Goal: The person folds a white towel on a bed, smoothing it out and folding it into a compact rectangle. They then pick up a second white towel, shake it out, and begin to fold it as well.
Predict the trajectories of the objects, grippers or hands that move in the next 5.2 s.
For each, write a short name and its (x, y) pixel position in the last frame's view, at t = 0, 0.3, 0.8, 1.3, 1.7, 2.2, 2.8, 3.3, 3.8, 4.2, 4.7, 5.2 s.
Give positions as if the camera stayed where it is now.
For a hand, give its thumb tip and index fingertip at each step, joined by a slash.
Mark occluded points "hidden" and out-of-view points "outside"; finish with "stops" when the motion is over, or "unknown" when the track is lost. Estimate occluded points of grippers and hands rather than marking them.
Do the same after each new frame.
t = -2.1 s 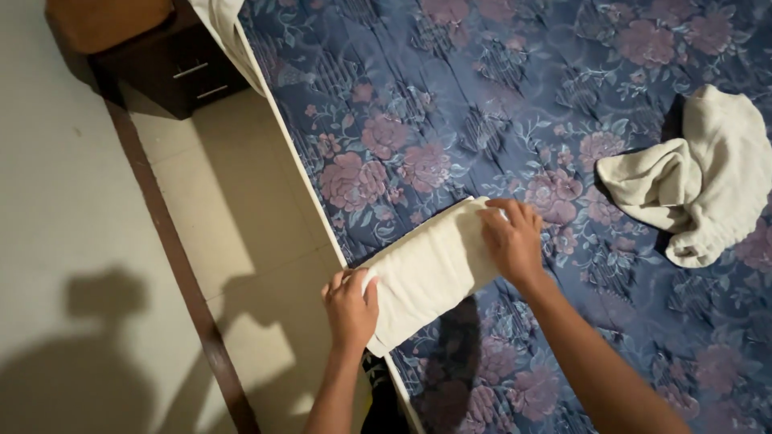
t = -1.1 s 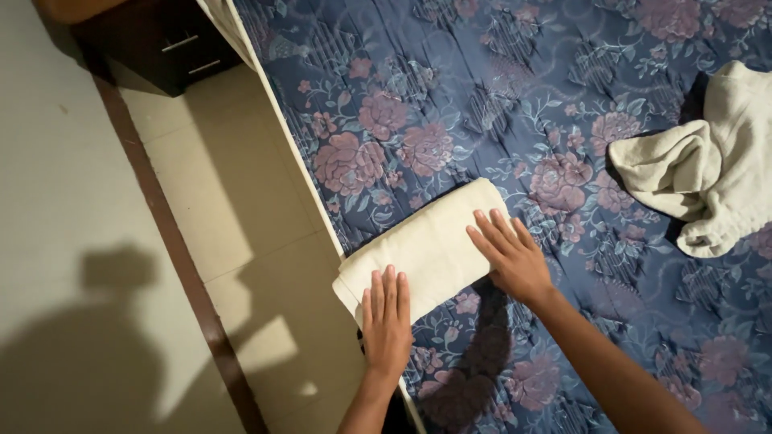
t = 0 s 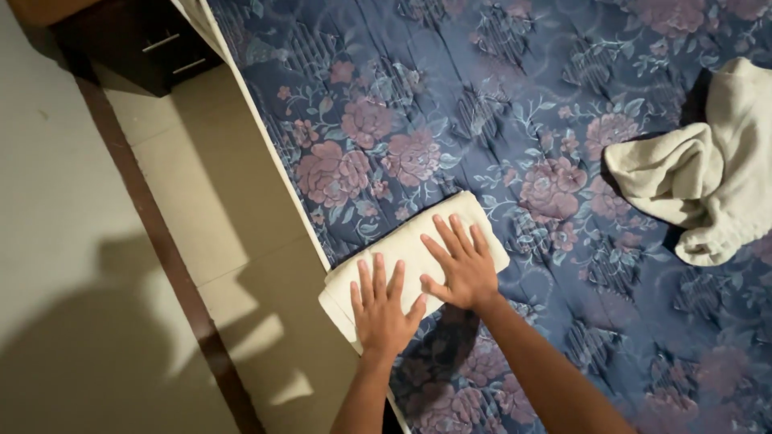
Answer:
folded white towel: (413, 270) (412, 264) (412, 263) (411, 264) (411, 266) (412, 266) (406, 264) (411, 193) (401, 22) outside outside outside
left hand: (423, 296)/(400, 260) (424, 294)/(401, 258) (423, 294)/(402, 258) (420, 295)/(400, 260) (415, 295)/(393, 258) (420, 298)/(395, 253) (408, 308)/(389, 246) (378, 223)/(394, 178) (368, 64)/(387, 24) outside (355, 11)/outside outside
right hand: (421, 276)/(424, 235) (421, 273)/(424, 234) (422, 274)/(425, 237) (420, 275)/(423, 239) (431, 313)/(420, 254) (448, 268)/(426, 243) (444, 272)/(421, 233) (460, 229)/(442, 176) (473, 74)/(461, 24) outside (459, 49)/(450, 5) (486, 15)/outside

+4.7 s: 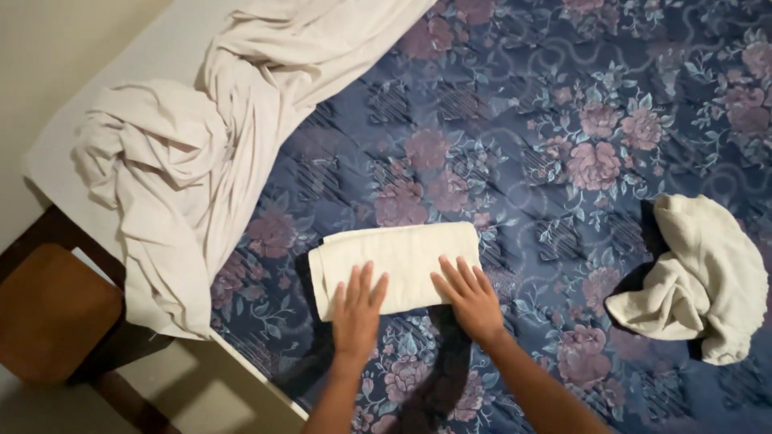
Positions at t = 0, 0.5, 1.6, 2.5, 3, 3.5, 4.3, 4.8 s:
folded white towel: (396, 268) (402, 246) (405, 271) (409, 276) (412, 274) (392, 271) stops
left hand: (359, 306)/(384, 272) (347, 271)/(358, 245) (380, 312)/(374, 274) (362, 254)/(353, 239) (401, 281)/(390, 244) (418, 323)/(408, 280) (557, 379)/(564, 339) (621, 379)/(632, 344)
right hand: (455, 295)/(434, 271) (465, 265)/(456, 237) (450, 310)/(456, 274) (460, 273)/(458, 246) (459, 276)/(466, 246) (520, 317)/(536, 281) outside outside

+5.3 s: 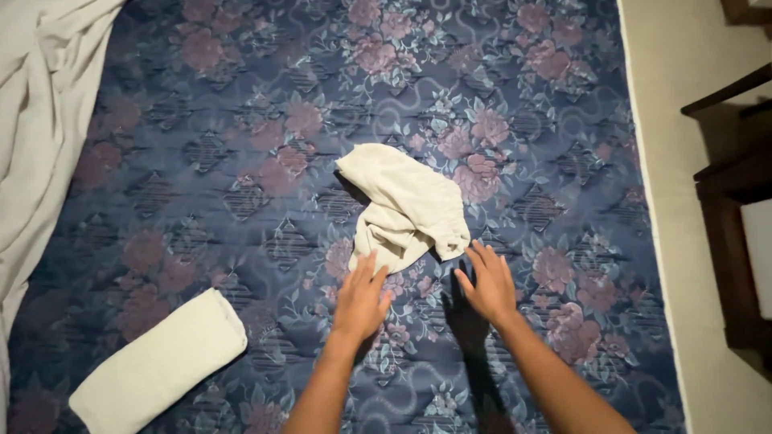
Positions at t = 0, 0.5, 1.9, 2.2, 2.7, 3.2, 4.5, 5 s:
crumpled white towel: (403, 207) (401, 213) (391, 239) (380, 282) (387, 365) (384, 419) (362, 406) (357, 414)
left hand: (389, 295)/(385, 266) (424, 282)/(425, 254) (403, 308)/(405, 292) (369, 351)/(372, 334) outside outside outside outside
right hand: (457, 273)/(468, 248) (439, 264)/(442, 235) (423, 313)/(410, 295) (391, 368)/(377, 348) outside/(387, 424) outside outside outside

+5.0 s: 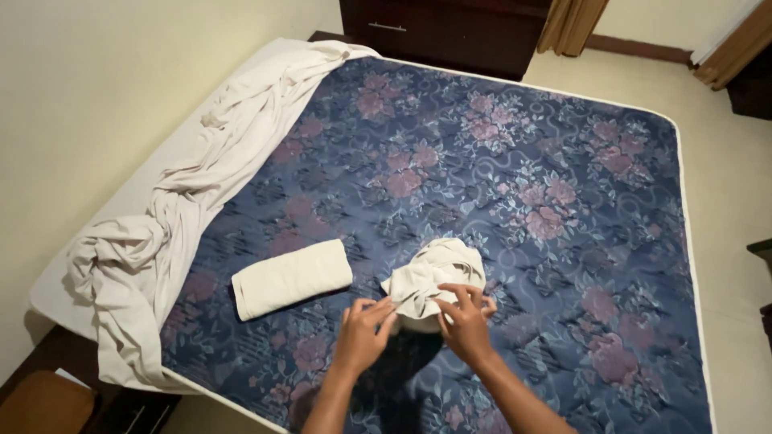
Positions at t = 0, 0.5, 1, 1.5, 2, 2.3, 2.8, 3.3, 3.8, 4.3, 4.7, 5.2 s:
crumpled white towel: (434, 281) (424, 282) (425, 287) (417, 288) (406, 295) (409, 292) (409, 291) (408, 297) (407, 301) (408, 303) (408, 306) (399, 307)
left hand: (393, 319)/(394, 306) (396, 323)/(405, 300) (380, 340)/(393, 315) (380, 321)/(383, 289) (351, 331)/(357, 298) (387, 332)/(376, 295) (390, 331)/(383, 296) (362, 338)/(365, 300) (373, 341)/(365, 304) (384, 344)/(384, 327) (367, 360)/(380, 340) (347, 346)/(354, 313)
right hand: (439, 313)/(431, 303) (418, 320)/(410, 302) (439, 308)/(425, 294) (409, 312)/(394, 295) (436, 304)/(428, 276) (425, 319)/(406, 288) (412, 323)/(395, 296) (426, 308)/(417, 290) (404, 325)/(389, 305) (402, 340)/(389, 324) (412, 323)/(397, 308) (410, 307)/(404, 299)

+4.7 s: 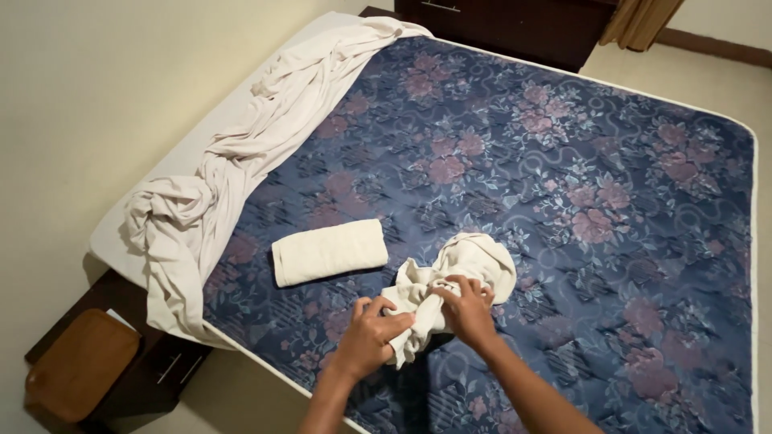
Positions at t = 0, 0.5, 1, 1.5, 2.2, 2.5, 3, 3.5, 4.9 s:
crumpled white towel: (444, 291) (435, 291) (449, 287) (444, 290) (447, 298) (447, 301) (444, 297) (449, 299) (427, 285)
left hand: (400, 338)/(415, 320) (380, 322)/(390, 290) (414, 317)/(423, 295) (401, 325)/(413, 305) (412, 321)/(423, 286) (408, 314)/(417, 288) (391, 309)/(397, 288) (412, 315)/(425, 281) (375, 306)/(391, 288)
right hand: (444, 308)/(432, 292) (446, 293)/(441, 283) (431, 309)/(440, 303) (452, 319)/(450, 301) (437, 309)/(431, 288) (430, 312)/(422, 290) (483, 311)/(477, 288) (470, 308)/(447, 282) (458, 293)/(458, 286)

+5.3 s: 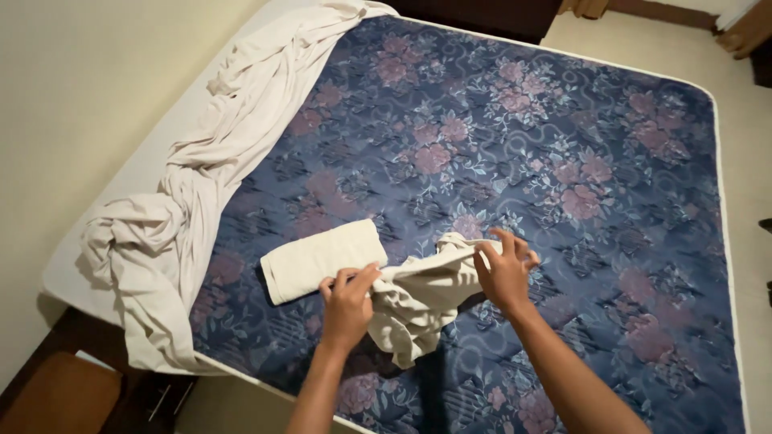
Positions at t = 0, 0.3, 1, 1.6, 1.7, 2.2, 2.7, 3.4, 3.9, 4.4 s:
crumpled white towel: (423, 293) (408, 291) (421, 298) (474, 296) (477, 297) (484, 298) stops
left hand: (366, 297)/(378, 273) (344, 274)/(352, 246) (392, 295)/(391, 267) (476, 311)/(478, 294) (479, 315)/(483, 296) (482, 317)/(483, 298) (475, 326)/(473, 314) (490, 321)/(491, 290) (501, 317)/(479, 282) (472, 313)/(468, 286)
right hand: (476, 258)/(477, 251) (461, 244)/(461, 240) (447, 271)/(446, 266) (496, 303)/(496, 298) (498, 306)/(498, 301) (502, 318)/(501, 309) (507, 311)/(509, 302) (501, 309)/(502, 303) (504, 301)/(508, 296) (501, 314)/(507, 308)

